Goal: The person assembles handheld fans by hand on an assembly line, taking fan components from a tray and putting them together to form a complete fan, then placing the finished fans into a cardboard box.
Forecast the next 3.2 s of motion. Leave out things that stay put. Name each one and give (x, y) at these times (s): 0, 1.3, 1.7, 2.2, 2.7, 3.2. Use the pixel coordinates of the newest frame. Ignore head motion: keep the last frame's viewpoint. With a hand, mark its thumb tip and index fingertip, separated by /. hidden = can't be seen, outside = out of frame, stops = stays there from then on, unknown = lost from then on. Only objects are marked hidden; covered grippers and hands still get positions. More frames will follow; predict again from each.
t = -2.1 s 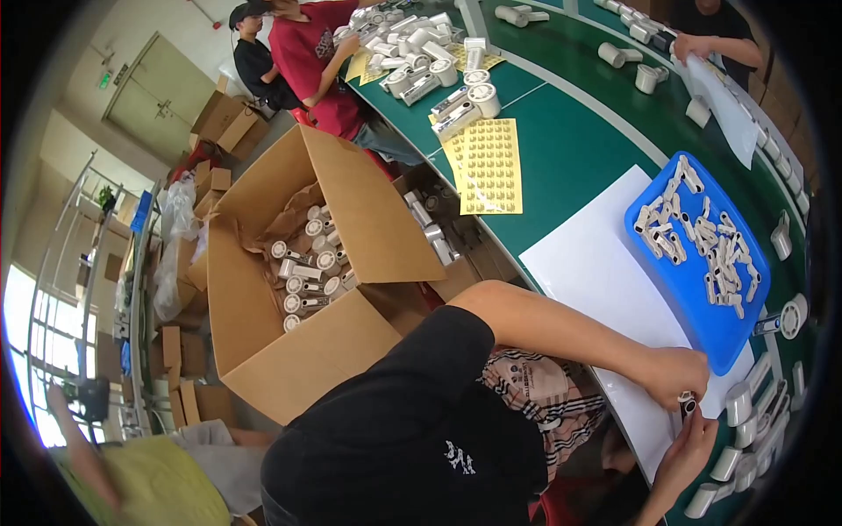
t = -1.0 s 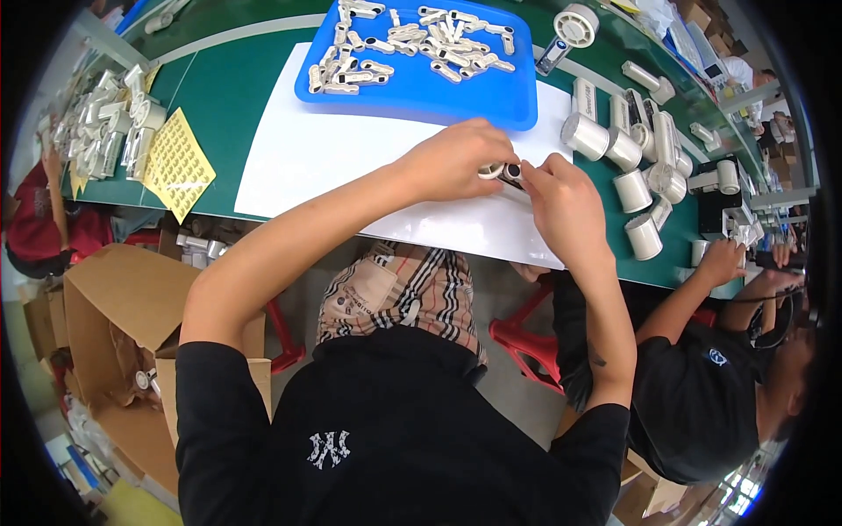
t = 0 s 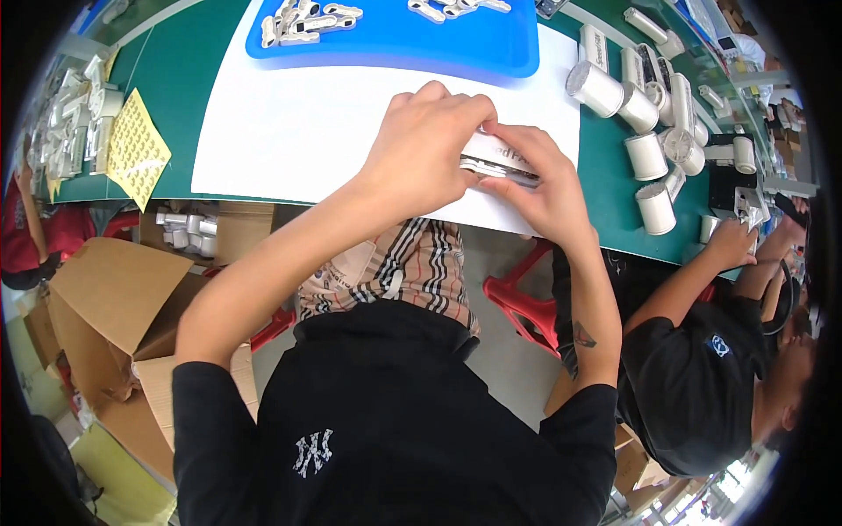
white handheld fan: (489, 155) (417, 125) (431, 127) (428, 126) (425, 123) outside
small white button cover: (492, 168) (443, 126) (457, 132) (454, 132) (452, 127) outside
left hand: (475, 171)/(483, 128) (404, 158)/(395, 93) (416, 169)/(406, 106) (416, 165)/(403, 102) (415, 157)/(395, 86) (422, 91)/(355, 25)
right hand: (488, 182)/(493, 128) (463, 165)/(458, 120) (472, 176)/(469, 131) (471, 175)/(470, 131) (473, 172)/(474, 122) (405, 103)/(394, 11)

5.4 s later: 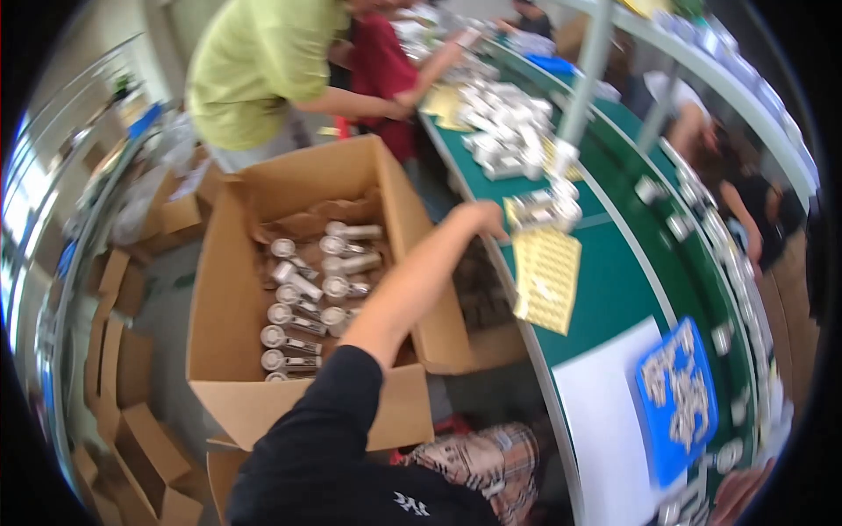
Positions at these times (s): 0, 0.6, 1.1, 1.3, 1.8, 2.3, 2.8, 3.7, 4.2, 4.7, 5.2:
left hand: (505, 242)/(488, 234) (545, 244)/(528, 234) (543, 253)/(524, 248) (547, 251)/(524, 247) (556, 254)/(537, 249) (559, 251)/(539, 246) (564, 249)/(544, 244) (550, 260)/(525, 259) (544, 271)/(517, 263) (540, 270)/(512, 259) (547, 271)/(519, 260)
right hand: (735, 490)/(744, 453) (629, 459)/(637, 431) (616, 433)/(624, 421) (622, 432)/(629, 420) (625, 429)/(630, 419) (626, 426)/(631, 417) (627, 426)/(632, 418) (621, 432)/(623, 425) stops

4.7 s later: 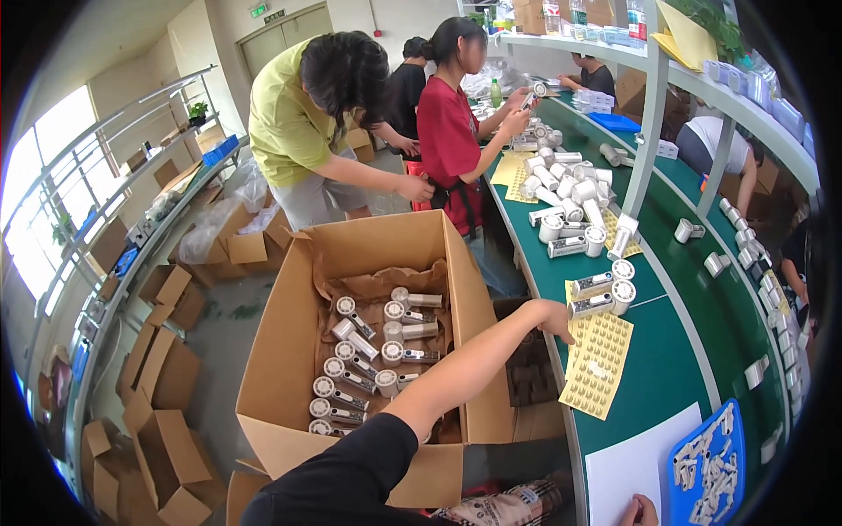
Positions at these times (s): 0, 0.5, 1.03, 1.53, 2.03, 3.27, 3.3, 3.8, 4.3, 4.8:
small white button cover: hidden hidden hidden hidden hidden (707, 486) (707, 489) outside outside outside
left hand: (572, 348)/(546, 335) (579, 348)/(553, 337) (572, 348)/(546, 335) (545, 329)/(522, 319) (574, 317)/(556, 310) (691, 490)/(701, 477) (696, 502)/(705, 488) outside unknown
right hand: (636, 504)/(636, 499) (636, 503)/(638, 497) (632, 505)/(636, 497) outside unknown

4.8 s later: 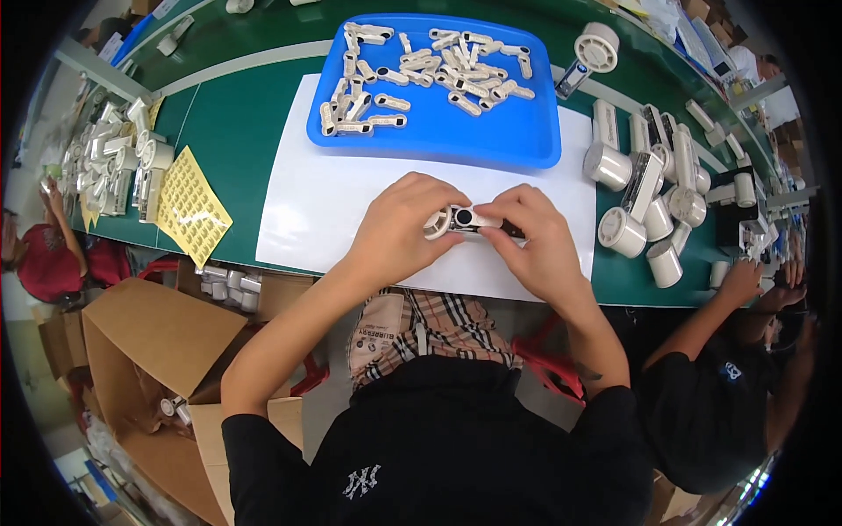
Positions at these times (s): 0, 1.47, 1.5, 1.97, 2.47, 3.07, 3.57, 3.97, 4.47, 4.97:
white handheld fan: (463, 222) (447, 227) (447, 226) (444, 221) (458, 191) (440, 200) (412, 193) (391, 213) stops
small white button cover: (476, 218) (458, 228) (458, 226) (463, 214) (469, 201) (452, 209) (436, 195) (414, 212) stops
left hand: (455, 237)/(464, 204) (437, 237)/(436, 216) (437, 235)/(436, 214) (448, 243)/(436, 202) (444, 210)/(447, 179) (432, 222)/(427, 188) (402, 236)/(389, 162) (380, 244)/(365, 190) (383, 244)/(351, 196) (381, 241)/(346, 189)
right hand: (490, 232)/(483, 212) (461, 247)/(452, 196) (461, 244)/(452, 194) (454, 246)/(449, 202) (636, 267)/(634, 231) (447, 225)/(444, 180) (459, 203)/(454, 183) unknown

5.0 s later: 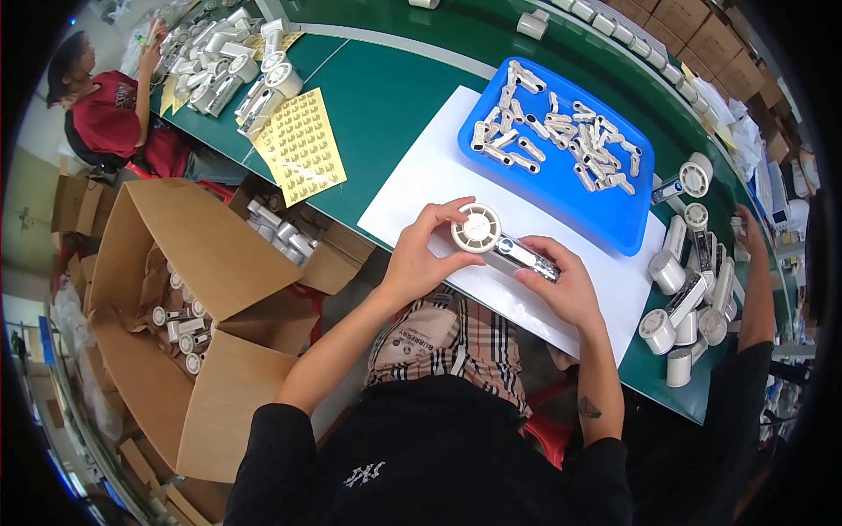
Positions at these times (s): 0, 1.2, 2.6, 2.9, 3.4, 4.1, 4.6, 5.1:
white handheld fan: (501, 243) (515, 246) (510, 225) (506, 227) (507, 229) (505, 226) (515, 226) (505, 219)
small white button cover: (518, 252) (538, 258) (532, 230) (528, 231) (528, 232) (527, 229) (537, 229) (529, 225)
left hand: (481, 261)/(471, 204) (493, 265)/(490, 207) (491, 251)/(494, 202) (488, 248)/(493, 197) (488, 249)/(492, 196) (486, 243)/(488, 195) (497, 244)/(495, 194) (503, 235)/(493, 192)
right hand: (517, 276)/(521, 245) (536, 273)/(539, 243) (536, 259)/(551, 219) (533, 262)/(547, 225) (534, 262)/(543, 231) (531, 265)/(541, 233) (535, 258)/(548, 226) (482, 386)/(433, 395)

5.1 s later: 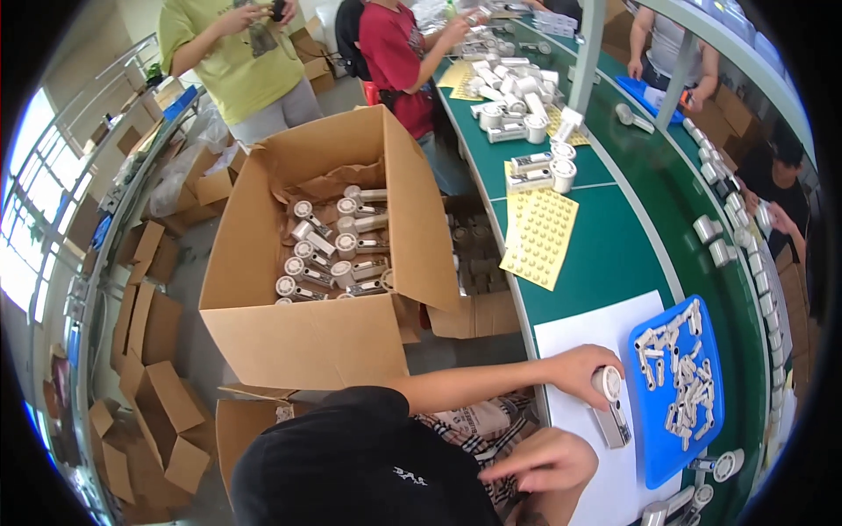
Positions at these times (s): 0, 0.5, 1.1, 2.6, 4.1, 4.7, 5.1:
white handheld fan: (609, 401) (621, 376) (672, 268) (637, 288) (615, 260) (611, 274) (612, 277)
small white button cover: (618, 417) (637, 392) (693, 293) (661, 316) (646, 291) (642, 297) (642, 299)
left hand: (599, 410)/(618, 378) (605, 396)/(630, 346) (626, 305)/(692, 214) (589, 320)/(648, 230) (559, 314)/(623, 197) (557, 335)/(619, 218) (558, 338)/(622, 228)
right hand: (527, 490)/(496, 473) (614, 444)/(609, 429) (702, 317)/(714, 286) (677, 344)/(694, 303) (639, 338)/(678, 287) (642, 347)/(675, 296) (639, 349)/(673, 301)

